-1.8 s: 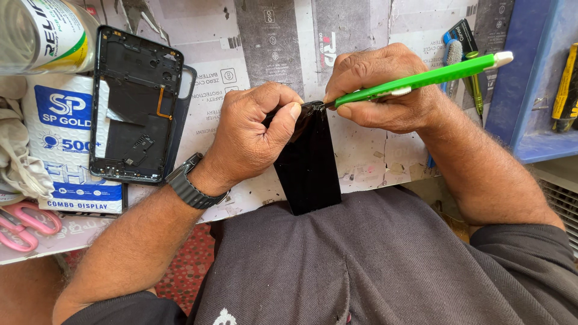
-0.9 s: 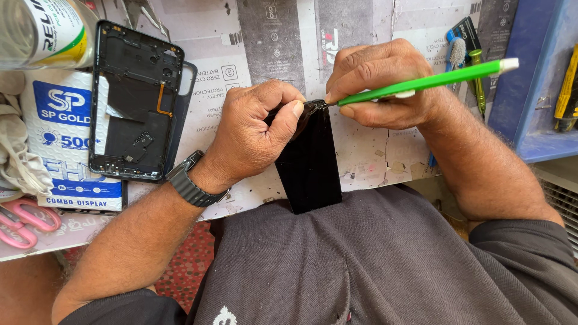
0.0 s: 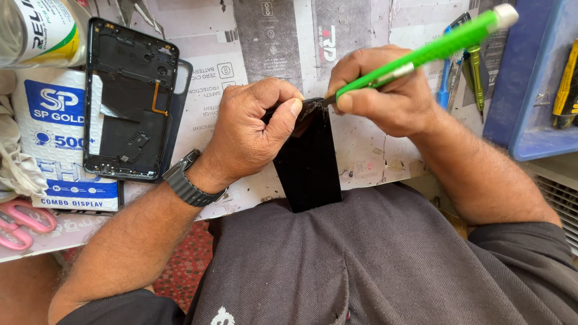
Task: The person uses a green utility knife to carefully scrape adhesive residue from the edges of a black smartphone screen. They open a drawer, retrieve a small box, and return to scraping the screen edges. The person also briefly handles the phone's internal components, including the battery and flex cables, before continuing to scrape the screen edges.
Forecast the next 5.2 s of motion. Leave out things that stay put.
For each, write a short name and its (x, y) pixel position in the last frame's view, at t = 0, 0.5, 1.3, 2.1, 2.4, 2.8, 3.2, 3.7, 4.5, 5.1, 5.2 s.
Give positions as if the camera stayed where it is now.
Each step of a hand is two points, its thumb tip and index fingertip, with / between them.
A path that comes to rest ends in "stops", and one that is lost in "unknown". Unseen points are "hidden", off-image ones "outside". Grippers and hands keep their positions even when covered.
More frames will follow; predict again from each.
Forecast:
green utility knife: (420, 57) (423, 84) (434, 74) (419, 159) (424, 127) (432, 114) (437, 105) (430, 107) (424, 111) (428, 106) (433, 95)
right hand: (339, 105)/(334, 99) (339, 115)/(335, 105) (345, 98)/(347, 93) (347, 115)/(344, 110) (345, 109)/(349, 97) (346, 110)/(352, 98) (349, 102)/(353, 94) (344, 102)/(346, 88) (339, 100)/(337, 89) stops

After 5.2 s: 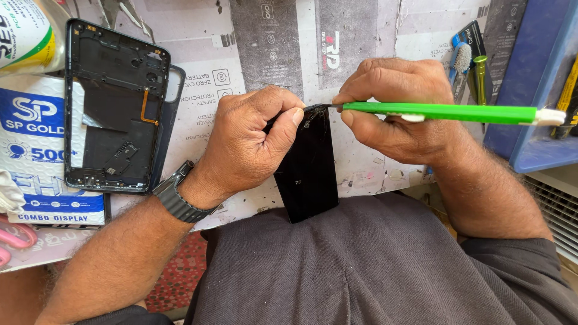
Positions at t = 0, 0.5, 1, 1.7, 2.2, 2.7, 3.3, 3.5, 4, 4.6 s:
green utility knife: (444, 112) (444, 99) (427, 104) (362, 81) (383, 78) stops
wooden drawer with metal handle: hidden hidden hidden hidden hidden hidden (234, 148) (235, 154) (249, 200) (255, 200)
left hand: (303, 111)/(303, 116) (301, 103)/(294, 111) (309, 123)/(289, 105) (234, 229)/(214, 245) (139, 191)/(100, 187) unknown
right hand: (345, 112)/(345, 101) (356, 107)/(359, 103) (360, 107)/(363, 101) (356, 148)/(385, 147) (289, 228)/(300, 205) (291, 237)/(294, 226) (296, 264)/(293, 259) (304, 255)/(300, 248) (284, 227)/(274, 215) (281, 253)/(266, 227)

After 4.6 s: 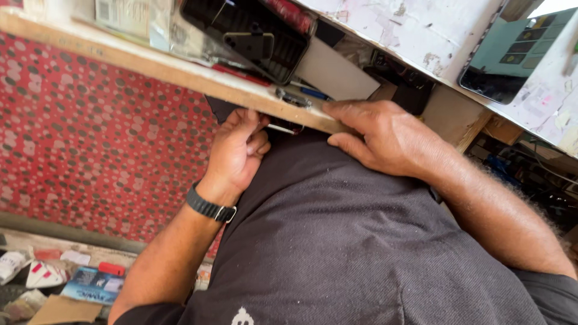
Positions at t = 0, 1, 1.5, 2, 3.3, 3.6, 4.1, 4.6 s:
wooden drawer with metal handle: (284, 107) (270, 113) (282, 91) stops
left hand: (250, 110)/(254, 119) (226, 140)/(223, 145) outside outside outside outside unknown
right hand: (332, 143)/(328, 108) (331, 160)/(319, 123) (300, 168)/(286, 133) (302, 168)/(288, 133) (466, 83)/(487, 13) outside outside outside

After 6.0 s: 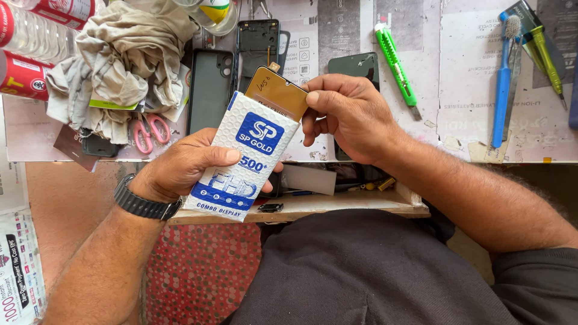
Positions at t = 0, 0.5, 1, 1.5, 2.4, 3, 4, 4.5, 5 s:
black smartphone with cracked screen: (355, 69) (355, 69) (355, 69) (355, 69) (355, 69) (355, 69) (355, 69) (354, 93) (375, 81)
white and blue SP Gold display package: (242, 158) (242, 166) (240, 161) (211, 116) (244, 160) (243, 187) hidden hidden hidden
left hand: (238, 153)/(272, 144) (234, 161)/(274, 150) (245, 166)/(269, 145) (221, 148)/(190, 90) (225, 174)/(217, 163) (243, 194)/(233, 178) (279, 178)/(261, 146) (339, 126)/(311, 90) (357, 72)/(334, 86)
right hand: (312, 94)/(295, 99) (308, 95)/(293, 100) (296, 114)/(274, 88) (298, 136)/(287, 77) (259, 148)/(258, 139) (314, 199)/(305, 183) (396, 99)/(404, 72) (365, 148)/(365, 114) (396, 106)/(401, 85)

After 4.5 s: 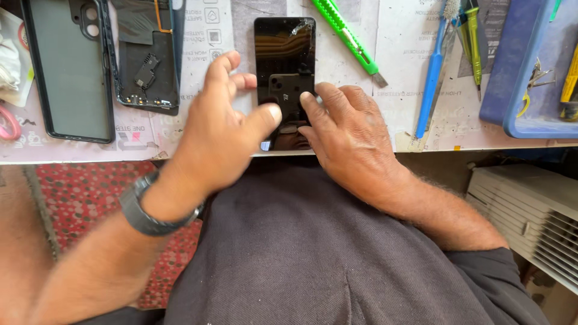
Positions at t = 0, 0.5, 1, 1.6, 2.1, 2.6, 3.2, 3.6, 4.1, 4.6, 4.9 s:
black smartphone with cracked screen: (285, 83) (295, 72) (284, 43) (283, 24) (247, 10) outside outside outside outside (302, 20) (302, 23)
green utility knife: (347, 36) (330, 24) (355, 7) outside outside outside (341, 13) (314, 59) (378, 44) (421, 64) (421, 64)
left hand: (272, 112)/(233, 52) (295, 36)/(263, 56) outside/(243, 25) outside/(237, 25) outside outside outside outside (265, 3)/outside (294, 48)/(316, 22) (297, 55)/(316, 35)
right hand: (306, 134)/(306, 94) (345, 82)/(353, 54) (382, 40)/(381, 24) (313, 42)/(297, 37) (310, 49)/(307, 35) (380, 41)/(377, 13) (292, 68)/(292, 45) (303, 41)/(319, 4) (346, 36)/outside outside (318, 3)/outside

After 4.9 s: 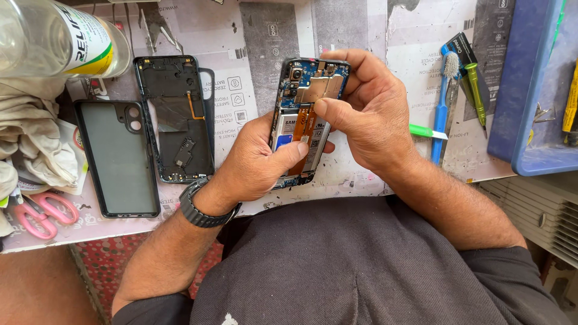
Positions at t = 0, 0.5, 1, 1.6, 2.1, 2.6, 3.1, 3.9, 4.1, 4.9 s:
black smartphone with cracked screen: (306, 122) (307, 123) (307, 126) (308, 131) (302, 134) (300, 139) (298, 139) (301, 141) stops
left hand: (303, 146)/(319, 121) (300, 147)/(317, 125) (302, 141)/(313, 126) (296, 131)/(296, 122) (298, 130)/(286, 113) (301, 132)/(275, 107) (300, 131)/(273, 106) (290, 137)/(276, 99) (292, 136)/(277, 102) (294, 139)/(277, 92)
right hand: (320, 104)/(326, 63) (320, 105)/(324, 64) (315, 109)/(323, 69) (322, 123)/(319, 79) (314, 131)/(318, 89) (313, 133)/(314, 93) (309, 134)/(313, 95) (307, 132)/(310, 94) (304, 134)/(308, 95) (328, 136)/(323, 92)

